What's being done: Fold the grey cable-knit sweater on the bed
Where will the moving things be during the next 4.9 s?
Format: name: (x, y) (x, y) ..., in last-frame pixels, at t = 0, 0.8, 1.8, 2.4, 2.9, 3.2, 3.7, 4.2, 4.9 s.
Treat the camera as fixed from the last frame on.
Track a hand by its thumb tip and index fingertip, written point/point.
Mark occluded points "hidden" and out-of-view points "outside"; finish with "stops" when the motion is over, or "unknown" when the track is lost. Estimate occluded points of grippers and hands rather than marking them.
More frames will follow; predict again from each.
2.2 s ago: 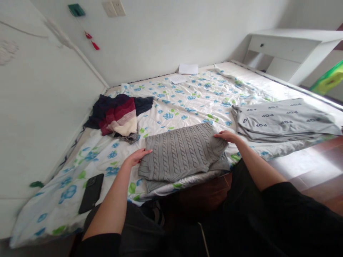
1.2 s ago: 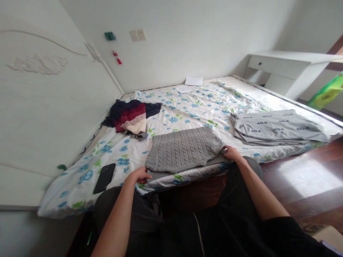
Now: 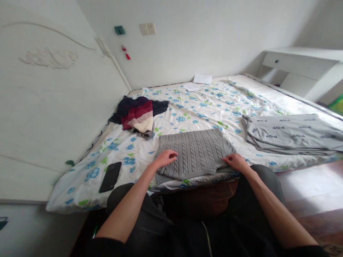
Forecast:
left hand: (178, 159)/(178, 157) (169, 143)/(165, 138) (168, 143)/(165, 138) stops
right hand: (223, 158)/(228, 165) (197, 149)/(197, 141) (210, 138)/(209, 133) (212, 129)/(213, 129) (214, 132)/(219, 134) (218, 136)/(224, 136) (183, 135)/(186, 127) (183, 139)/(183, 133) (215, 131)/(216, 129)

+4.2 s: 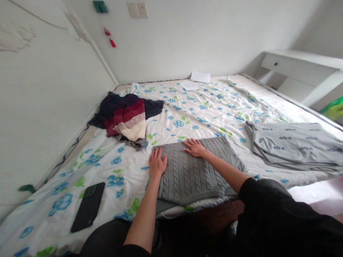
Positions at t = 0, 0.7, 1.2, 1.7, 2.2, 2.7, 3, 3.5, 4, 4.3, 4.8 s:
right hand: (184, 149)/(183, 142) (219, 139)/(219, 137) (219, 138)/(219, 135) (167, 145)/(173, 145) (154, 148)/(156, 147) (184, 146)/(192, 145) (205, 144)/(211, 142) (219, 138)/(227, 139) (217, 136)/(223, 139) (220, 137)/(224, 138) (204, 136)/(209, 139)

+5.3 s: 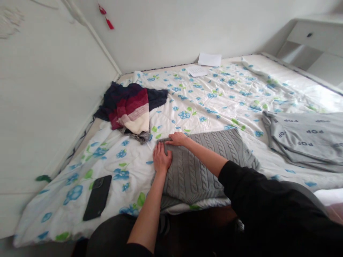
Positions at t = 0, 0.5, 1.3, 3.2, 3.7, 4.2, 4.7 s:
left hand: (168, 151)/(163, 142) (168, 150)/(163, 142) (199, 163)/(195, 148) unknown
right hand: (165, 142)/(171, 139) (180, 138)/(188, 138) (229, 132)/(231, 128) (250, 174)/(249, 168) (258, 174)/(255, 165) (240, 188)/(235, 187) (240, 181)/(238, 181)

